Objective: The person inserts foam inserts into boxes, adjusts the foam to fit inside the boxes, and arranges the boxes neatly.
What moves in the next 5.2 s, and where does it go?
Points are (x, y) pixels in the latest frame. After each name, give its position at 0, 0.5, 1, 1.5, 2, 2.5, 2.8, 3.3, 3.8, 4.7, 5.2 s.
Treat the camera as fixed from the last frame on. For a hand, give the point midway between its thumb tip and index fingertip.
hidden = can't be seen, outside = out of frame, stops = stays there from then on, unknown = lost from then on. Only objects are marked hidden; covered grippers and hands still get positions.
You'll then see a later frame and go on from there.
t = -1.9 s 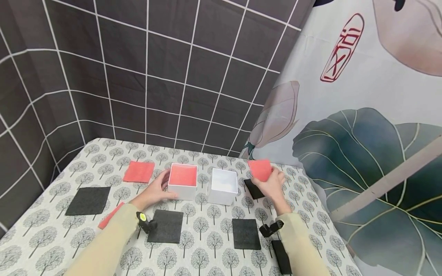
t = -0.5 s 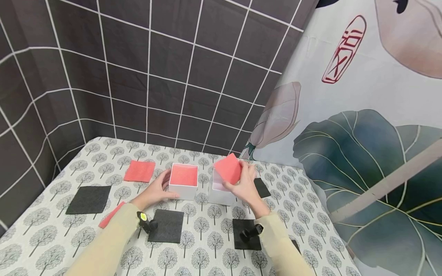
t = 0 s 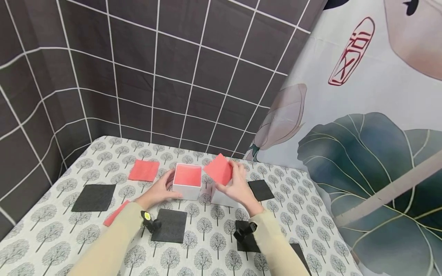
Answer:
red foam square: (218, 169) (207, 169) (195, 170) (190, 173) (188, 173) (188, 174) (188, 175) (187, 175) (187, 174) (184, 174) (183, 174)
right hand: (224, 173) (213, 172) (202, 173) (197, 173) (193, 174) (193, 175) (193, 175) (198, 173) (197, 176) (185, 172) (183, 174)

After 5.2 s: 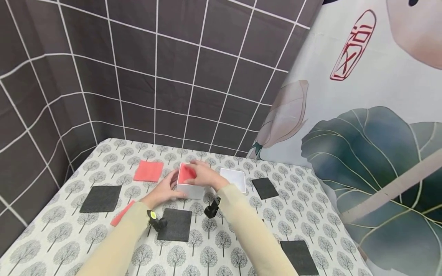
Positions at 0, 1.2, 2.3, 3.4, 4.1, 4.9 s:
black foam square: (248, 239) (248, 239) (248, 239) (248, 239) (254, 237) (255, 230)
left hand: (185, 181) (185, 181) (197, 160) (230, 180) (226, 184) (227, 186)
right hand: (187, 174) (196, 170) (239, 173) (256, 215) (254, 233) (255, 227)

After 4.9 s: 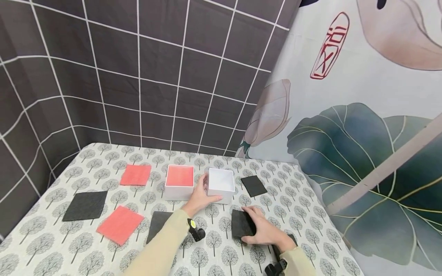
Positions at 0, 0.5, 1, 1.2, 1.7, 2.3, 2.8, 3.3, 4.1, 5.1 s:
black foam square: (242, 225) (245, 210) (241, 194) (238, 187) (228, 178) (220, 178) stops
right hand: (245, 224) (247, 210) (242, 194) (239, 188) (229, 179) (222, 178) (221, 179) (220, 179) (228, 177) (250, 189)

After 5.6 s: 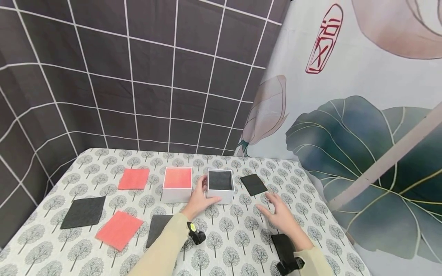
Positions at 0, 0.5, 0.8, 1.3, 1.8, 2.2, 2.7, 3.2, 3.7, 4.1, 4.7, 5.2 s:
black foam square: (284, 249) (284, 249) (284, 249) (282, 244) (284, 242) (282, 240) (280, 238) (278, 238) (275, 229) (267, 218) (257, 204) (247, 191)
right hand: (265, 200) (277, 214) (281, 230) (286, 242) (290, 253) (289, 249) (287, 248) (288, 246) (284, 235) (276, 223) (263, 208) (253, 194)

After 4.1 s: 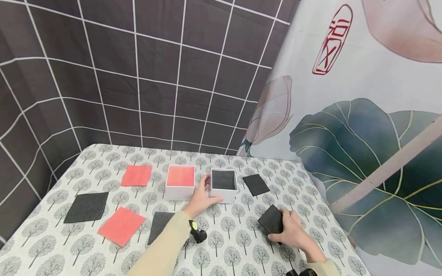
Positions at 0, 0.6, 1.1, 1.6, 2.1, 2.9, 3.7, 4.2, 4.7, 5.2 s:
black foam square: (271, 220) (261, 205) (251, 192) (241, 181) (230, 175) (222, 177) stops
right hand: (278, 224) (265, 208) (256, 194) (246, 183) (234, 176) (226, 179) (224, 179) (222, 181) (223, 183) (226, 180)

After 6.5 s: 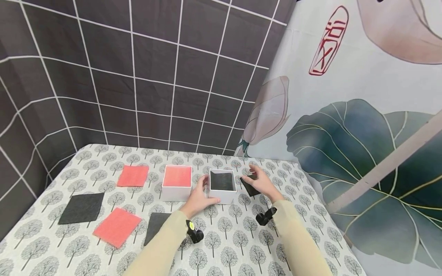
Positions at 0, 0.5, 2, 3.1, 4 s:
black foam square: (251, 186) (250, 183) (250, 181) (247, 175) (234, 172)
right hand: (249, 171) (258, 179) (257, 188) (254, 177) (238, 174)

